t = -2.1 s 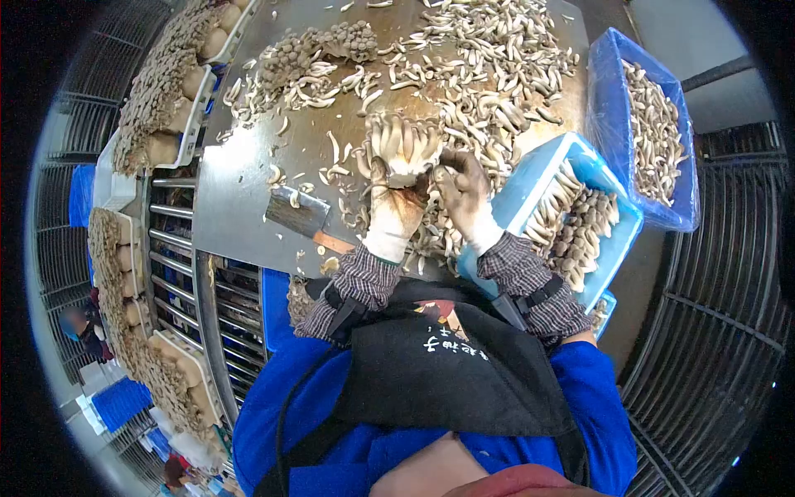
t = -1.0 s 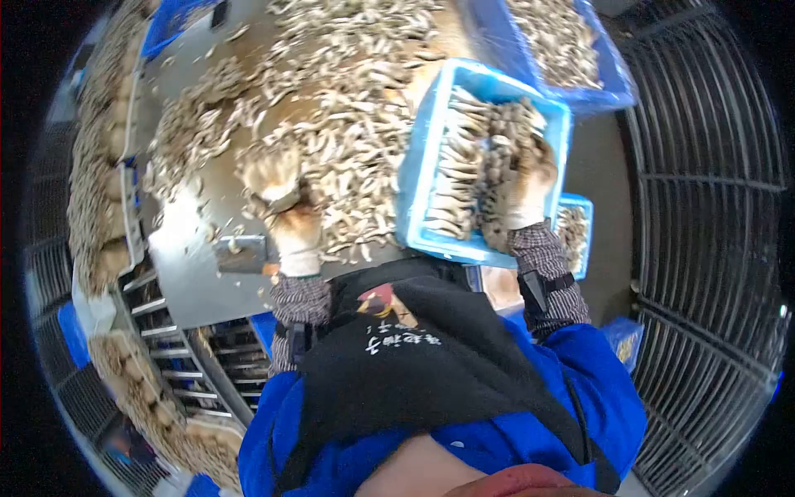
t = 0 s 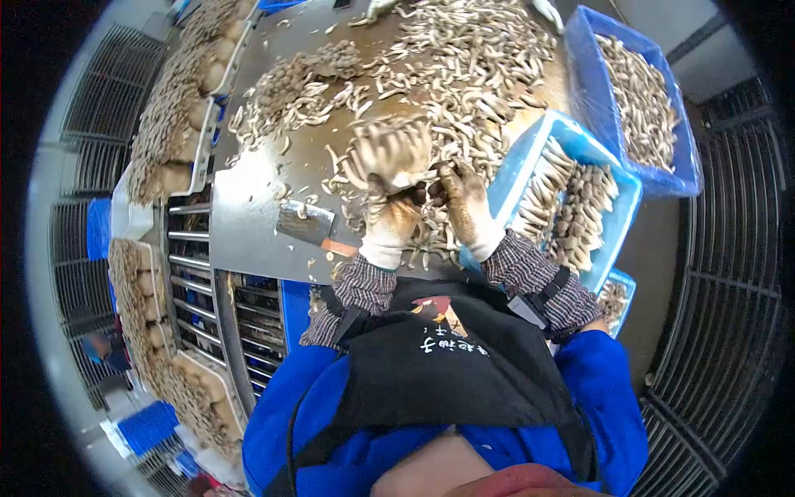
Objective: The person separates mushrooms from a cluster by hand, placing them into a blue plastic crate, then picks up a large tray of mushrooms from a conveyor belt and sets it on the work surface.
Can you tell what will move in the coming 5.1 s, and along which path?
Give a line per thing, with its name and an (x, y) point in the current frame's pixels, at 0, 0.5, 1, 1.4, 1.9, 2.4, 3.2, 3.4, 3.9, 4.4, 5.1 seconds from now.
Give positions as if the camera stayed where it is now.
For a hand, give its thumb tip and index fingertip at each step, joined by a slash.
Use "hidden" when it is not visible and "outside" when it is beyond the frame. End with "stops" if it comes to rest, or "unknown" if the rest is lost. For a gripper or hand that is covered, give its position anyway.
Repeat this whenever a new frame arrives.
trimmed mushroom cluster: (389, 152) (382, 151) (380, 153) (383, 156) (370, 157) (350, 159) (379, 136) (378, 134) (392, 143) (389, 143) (386, 143)
left hand: (365, 176)/(393, 154) (386, 181)/(383, 158) (385, 178)/(377, 150) (399, 189)/(375, 154) (381, 178)/(354, 153) (359, 191)/(351, 167) (376, 168)/(349, 129) (381, 162)/(349, 131) (368, 152)/(388, 139) (372, 158)/(368, 130) (365, 150)/(376, 131)
right hand: (443, 169)/(438, 170) (416, 162)/(421, 147) (425, 165)/(424, 147) (442, 158)/(436, 148) (418, 164)/(417, 153) (431, 167)/(439, 151) (399, 188)/(423, 132) (408, 179)/(433, 137) (426, 192)/(421, 173) (416, 174)/(424, 143) (424, 163)/(428, 144)

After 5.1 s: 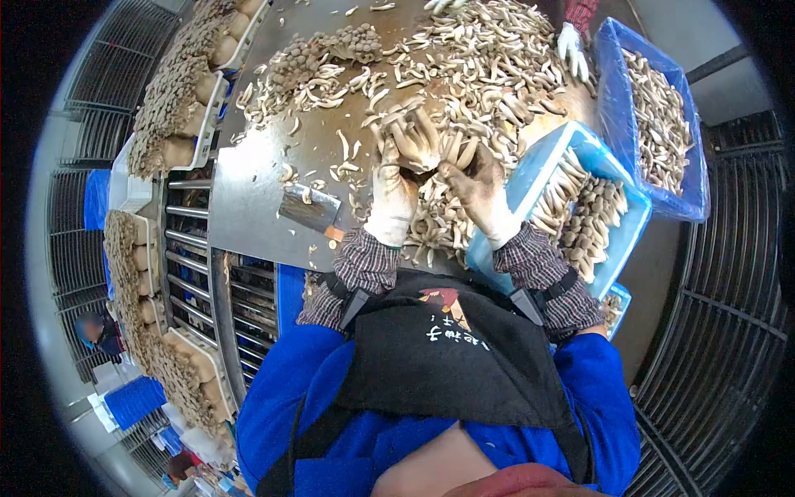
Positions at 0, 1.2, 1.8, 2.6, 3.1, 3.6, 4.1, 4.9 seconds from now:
trimmed mushroom cluster: (409, 138) (398, 121) (397, 119) (413, 133) (420, 140) (399, 139) (398, 140) (388, 152)
left hand: (386, 143)/(399, 124) (374, 121)/(385, 107) (406, 134)/(386, 109) (377, 131)/(389, 115) (425, 161)/(418, 131) (392, 151)/(399, 143) (408, 165)/(402, 139) (395, 162)/(395, 150)
right hand: (448, 164)/(453, 144) (454, 144)/(465, 128) (424, 163)/(432, 142) (437, 192)/(447, 184) (450, 158)/(455, 150) (479, 132)/(482, 132) (446, 146)/(444, 139) (443, 152)/(446, 152)

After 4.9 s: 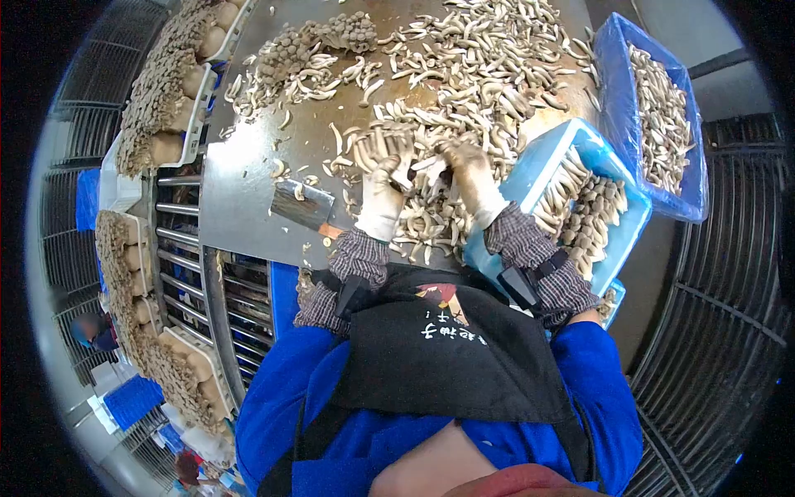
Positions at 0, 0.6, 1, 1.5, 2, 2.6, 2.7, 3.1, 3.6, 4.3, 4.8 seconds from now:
trimmed mushroom cluster: (385, 149) (383, 137) (354, 143) (349, 139) (369, 144) (412, 151) (421, 157) (420, 165) (408, 172) (419, 182) (446, 189)
small mushroom sprig: hidden hidden hidden hidden hidden hidden hidden (473, 175) (589, 259) (569, 294) hidden
left hand: (392, 160)/(392, 146) (400, 156)/(368, 123) (359, 150)/(358, 141) (361, 155)/(351, 133) (395, 168)/(370, 134) (422, 161)/(413, 135) (419, 157)/(423, 143) (417, 171)/(427, 159) (400, 177)/(415, 172) (411, 180)/(423, 174) (456, 228)/(450, 177)
right hand: (443, 151)/(446, 150) (414, 143)/(423, 144) (437, 119)/(431, 100) (458, 103)/(456, 91) (468, 101)/(479, 82) (465, 151)/(457, 145) (479, 155)/(466, 146) (483, 166)/(479, 163) (595, 260)/(593, 252) (573, 304)/(577, 294) (498, 224)/(501, 199)

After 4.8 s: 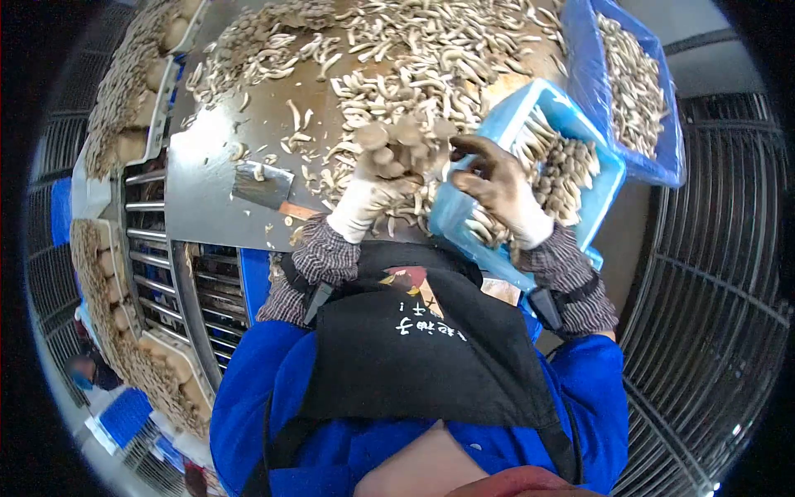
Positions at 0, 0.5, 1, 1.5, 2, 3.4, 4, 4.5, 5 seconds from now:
trimmed mushroom cluster: (400, 147) (346, 126) (354, 128) (346, 126) (342, 129) (393, 137) (383, 140) (383, 148) (383, 136)
small bunch of mushrooms: hidden (414, 137) (407, 132) (420, 119) (445, 106) (563, 232) hidden hidden hidden
left hand: (412, 187)/(404, 135) (371, 153)/(353, 115) (377, 150)/(372, 125) (378, 146)/(356, 111) (358, 144)/(355, 123) (412, 160)/(408, 136) (403, 163)/(403, 143) (397, 163)/(403, 154) (377, 145)/(400, 141)
right hand: (457, 178)/(459, 154) (407, 118)/(404, 115) (393, 134)/(394, 120) (409, 119)/(412, 112) (426, 115)/(436, 117) (560, 246)/(568, 224) (563, 254)/(565, 244) (554, 245)/(558, 237) (398, 151)/(395, 143)

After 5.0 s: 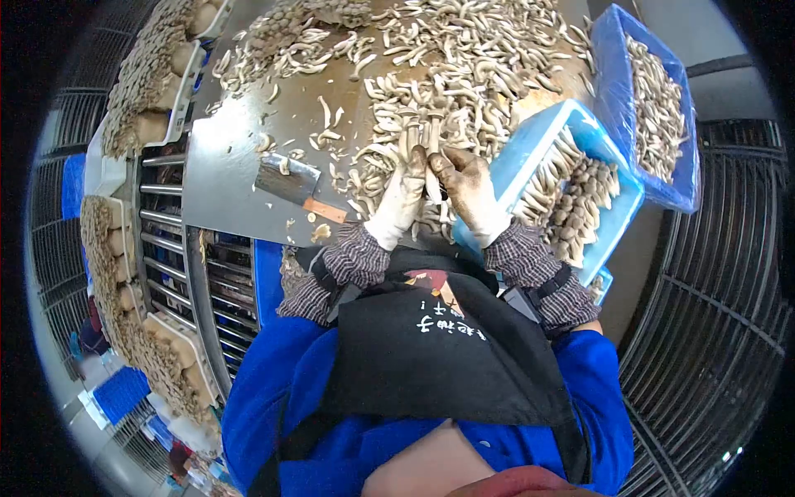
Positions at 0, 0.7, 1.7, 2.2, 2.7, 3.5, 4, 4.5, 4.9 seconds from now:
trimmed mushroom cluster: (421, 144) (434, 142) (443, 138) (416, 144) (462, 150) (427, 154) (406, 168) (411, 149) hidden
small mushroom sprig: hidden hidden hidden hidden hidden (502, 186) (591, 237) hidden hidden
left hand: (416, 153)/(436, 150) (449, 160)/(452, 148) (453, 151)/(451, 136) (411, 153)/(420, 147) (474, 170)/(470, 150) (418, 138)/(437, 146) (417, 175)/(419, 169) (415, 154)/(413, 143) (421, 148)/(424, 145)
right hand: (436, 161)/(432, 152) (627, 260)/(624, 260) (463, 168)/(462, 149) (595, 186)/(590, 179) (631, 249)/(630, 246) (535, 181)/(508, 160) (591, 247)/(601, 223) (565, 212)/(570, 195) (462, 130)/(455, 130)

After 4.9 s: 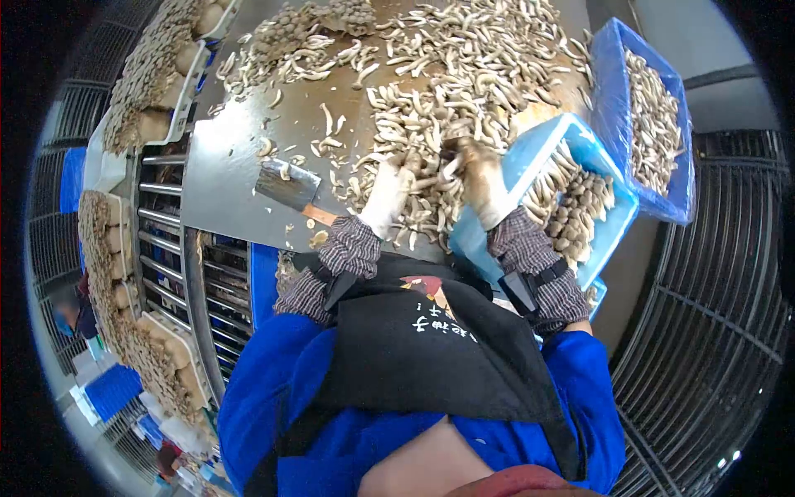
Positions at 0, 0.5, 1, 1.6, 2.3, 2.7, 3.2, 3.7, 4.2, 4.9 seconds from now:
brown-capped mushroom cluster: (348, 16) (348, 16) (348, 16) (348, 16) (348, 16) (348, 16) (348, 16) (348, 16) (371, 21) (354, 96)
pile of loose mushrooms: (457, 99) (434, 96) (459, 51) (464, 45) (464, 45) (463, 58) (455, 61) stops
handful of loose mushrooms: hidden (324, 66) (324, 66) (313, 57) (410, 86) (412, 95) hidden hidden hidden hidden
left hand: (421, 159)/(425, 156) (333, 141)/(310, 130) (318, 98)/(308, 96) (307, 57)/(289, 58) (389, 82)/(391, 79) (374, 85)/(378, 85) (374, 97)/(365, 71) (339, 12)/(321, 18) (356, 26)/(350, 19) (326, 101)/(332, 91)
right hand: (462, 142)/(455, 142) (380, 232)/(365, 219) (428, 99)/(424, 85) (307, 54)/(313, 37) (413, 79)/(415, 73) (444, 90)/(455, 85) (438, 84)/(425, 59) (439, 85)/(444, 76) (445, 95)/(443, 75) (428, 110)/(432, 99)

